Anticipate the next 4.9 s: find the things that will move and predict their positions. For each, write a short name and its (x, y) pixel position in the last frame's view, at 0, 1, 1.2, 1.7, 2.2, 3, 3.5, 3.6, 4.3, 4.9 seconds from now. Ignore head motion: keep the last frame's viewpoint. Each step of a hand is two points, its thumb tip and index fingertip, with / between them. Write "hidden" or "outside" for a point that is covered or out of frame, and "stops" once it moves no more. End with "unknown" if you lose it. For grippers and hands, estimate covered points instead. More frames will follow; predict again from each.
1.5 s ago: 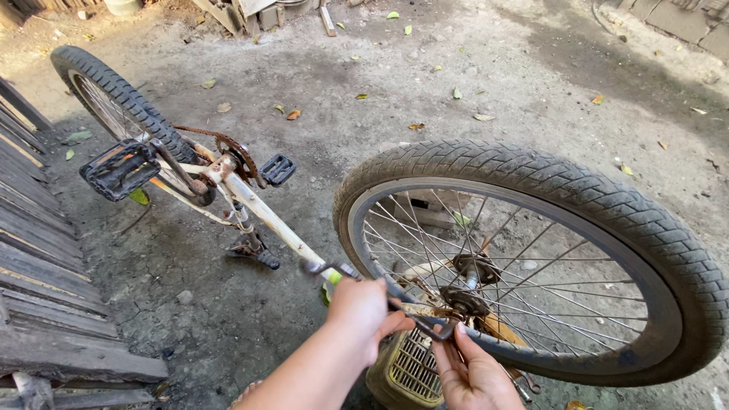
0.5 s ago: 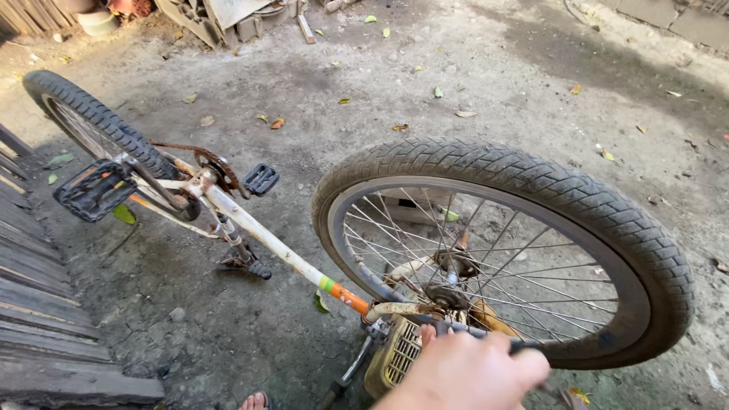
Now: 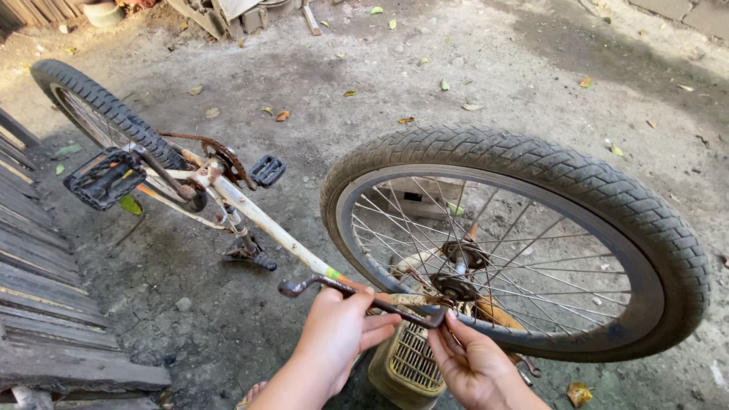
dark metal offset ring wrench: (367, 301) (385, 259) (404, 249) (498, 334) (371, 298) (538, 288) (385, 290) (376, 289) (461, 282) (546, 356)
left hand: (368, 289)/(375, 293) (397, 262)/(377, 257) (415, 266)/(393, 258) (493, 360)/(494, 333) (369, 288)/(373, 292) (513, 306)/(514, 290) (397, 298)/(394, 291) (382, 292)/(379, 284) (466, 301)/(476, 289) (503, 346)/(498, 337)
right hand: (455, 315)/(447, 315) (460, 314)/(446, 314) (460, 315)/(448, 313) (453, 312)/(438, 308) (453, 310)/(446, 312) (450, 310)/(438, 309) (463, 315)/(450, 311) (460, 310)/(450, 308) (464, 305)/(451, 297) (573, 373)/(543, 336)

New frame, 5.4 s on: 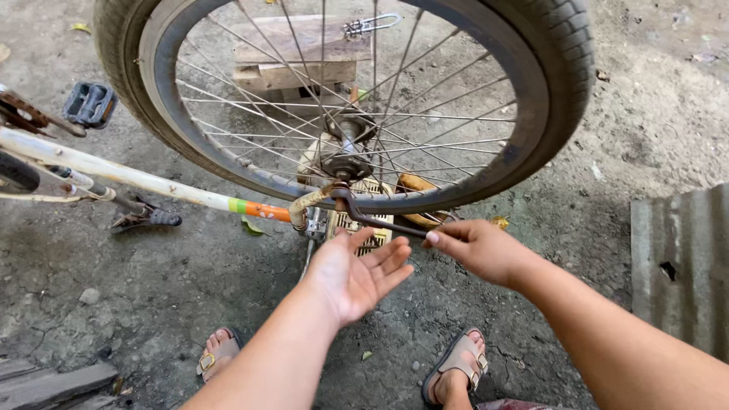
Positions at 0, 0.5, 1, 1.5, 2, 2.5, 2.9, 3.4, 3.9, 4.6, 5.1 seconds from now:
dark metal offset ring wrench: (404, 230) (339, 233) (244, 178) (322, 164) (416, 217) (407, 226) (335, 211) (266, 156) (450, 199) (358, 260) (219, 212)
left hand: (342, 230)/(374, 235) (328, 225)/(338, 224) (287, 182)/(277, 182) (343, 183)/(332, 179) (384, 234)/(375, 210) (341, 213)/(380, 219) (321, 202)/(320, 202) (332, 194)/(320, 181) (369, 199)/(344, 191) (372, 256)/(373, 264) (302, 221)/(317, 208)
right hand: (431, 237)/(433, 244) (347, 237)/(339, 225) (351, 172)/(341, 183) outside (440, 234)/(411, 216) (440, 244)/(425, 223) (362, 215)/(358, 202) (395, 156)/(350, 182) (517, 186)/(484, 168) (453, 260)/(442, 268) (426, 242)/(419, 243)

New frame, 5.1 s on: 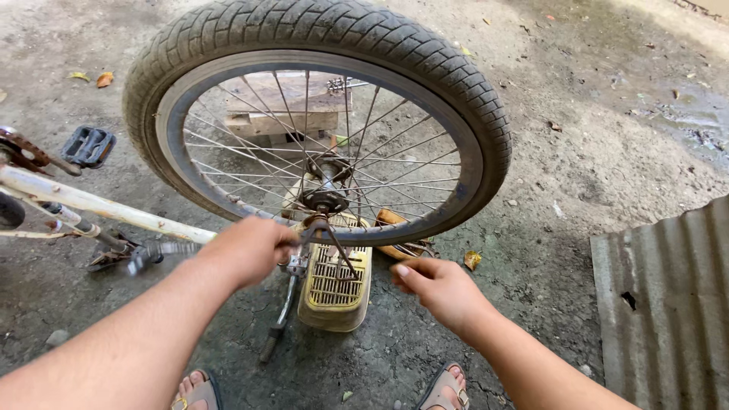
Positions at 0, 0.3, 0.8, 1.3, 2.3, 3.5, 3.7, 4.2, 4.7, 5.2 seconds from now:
dark metal offset ring wrench: (211, 244) (225, 210) (281, 238) (237, 236) (411, 235) (243, 286) (227, 253) (239, 241) (231, 227) (384, 227)
left hand: (287, 251)/(301, 240) (295, 238)/(292, 229) (342, 285)/(340, 260) (297, 269)/(298, 245) (342, 254)/(343, 258) (305, 286)/(311, 276) (288, 259)/(301, 248) (290, 248)/(277, 219) (261, 224)/(274, 233) (374, 231)/(360, 222)
right hand: (400, 269)/(395, 271) (344, 230)/(338, 224) (334, 250)/(324, 249) (335, 223)/(324, 231) (448, 228)/(444, 216) (349, 250)/(350, 257) (333, 235)/(327, 247) (334, 228)/(330, 237) (329, 229)/(314, 240) (363, 219)/(343, 226)

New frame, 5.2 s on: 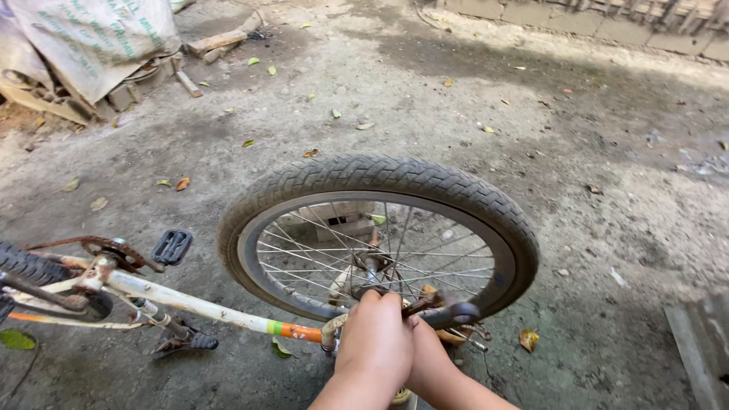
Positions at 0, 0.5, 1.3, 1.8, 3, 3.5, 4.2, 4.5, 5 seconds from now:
dark metal offset ring wrench: (419, 313) (453, 330) (360, 331) (319, 344) (296, 354) (294, 333) (285, 318) (346, 356) (293, 344)
left hand: (410, 319)/(397, 310) (364, 318)/(375, 322) (347, 328)/(342, 329) (317, 341)/(328, 340) (310, 338)/(324, 336) (321, 323)/(325, 321) (319, 317)/(319, 320) (368, 335)/(365, 334) (311, 327)/(313, 323)
right hand: (399, 304)/(381, 312) (416, 330)/(405, 326) (367, 321)/(368, 329) (378, 317)/(366, 326) (373, 317)/(370, 323) (379, 313)/(372, 325) (380, 320)/(364, 328) (372, 327)/(351, 334) (372, 316)/(363, 320)

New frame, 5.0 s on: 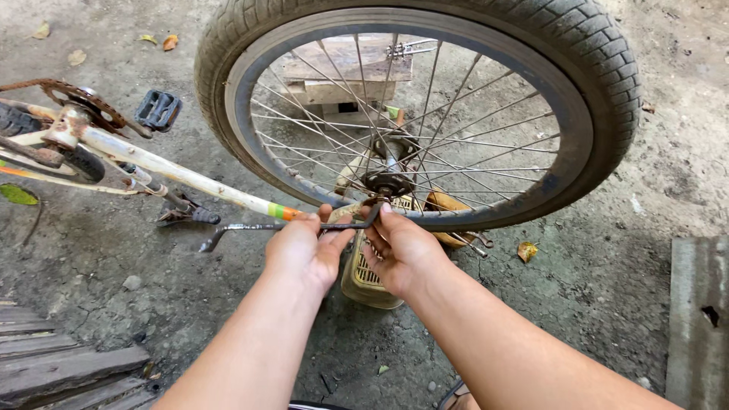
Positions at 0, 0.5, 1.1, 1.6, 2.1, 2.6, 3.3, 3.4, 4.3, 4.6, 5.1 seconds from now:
dark metal offset ring wrench: (294, 227) (298, 214) (288, 195) (285, 198) (279, 205) (279, 201) (283, 185) (273, 184) (297, 179) (304, 179) (324, 180)
bicycle front wheel: (403, 125) (403, 125) (403, 125) (403, 125) (403, 125) (403, 125) (407, 114) (398, 112) (411, 119) (413, 114) (405, 122)
left hand: (315, 211)/(317, 207) (323, 202)/(326, 198) (325, 192)/(316, 190) (251, 166)/(233, 175) (250, 179)/(241, 210) (255, 179)/(230, 200) (273, 163)/(247, 176) (265, 158)/(239, 172) (308, 158)/(275, 166) (294, 159)/(264, 166) (318, 155)/(290, 166)
right hand: (386, 207)/(375, 211) (391, 208)/(373, 213) (392, 206)/(370, 209) (395, 206)/(374, 209) (504, 151)/(525, 142) (548, 28)/(562, 9) (500, 9)/outside (510, 11)/outside outside outside outside

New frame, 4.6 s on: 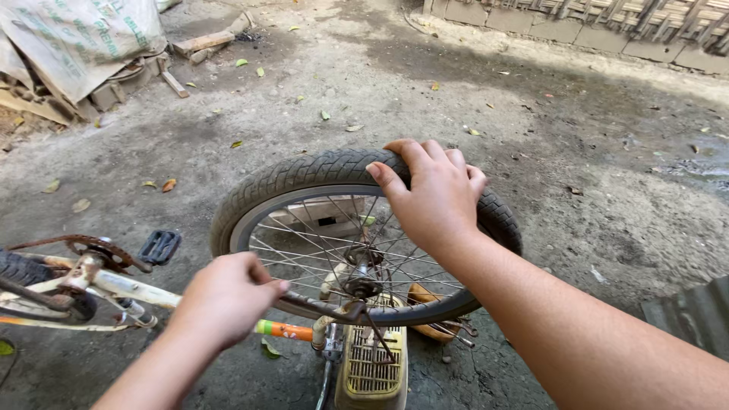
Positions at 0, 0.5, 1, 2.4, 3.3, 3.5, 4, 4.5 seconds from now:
dark metal offset ring wrench: (290, 298) (307, 297) (301, 301) (308, 298) (317, 294) (328, 295) (350, 302) (347, 301)
bicycle front wheel: (364, 248) (358, 255) (353, 255) (348, 249) (364, 251) (359, 254) (366, 263) (355, 253)
left hand: (282, 285)/(257, 293) (301, 280)/(279, 291) (280, 273)/(281, 284) (282, 222)/(314, 249) (115, 228)/(204, 229) (169, 210)/(224, 223) (316, 211)/(338, 221) (346, 269)/(358, 300)
right hand: (373, 169)/(392, 150) (317, 181)/(343, 152) (343, 181)/(366, 149) (325, 182)/(349, 150) (392, 181)/(411, 155) (395, 183)/(414, 157) (382, 180)/(402, 155) (438, 192)/(452, 169)

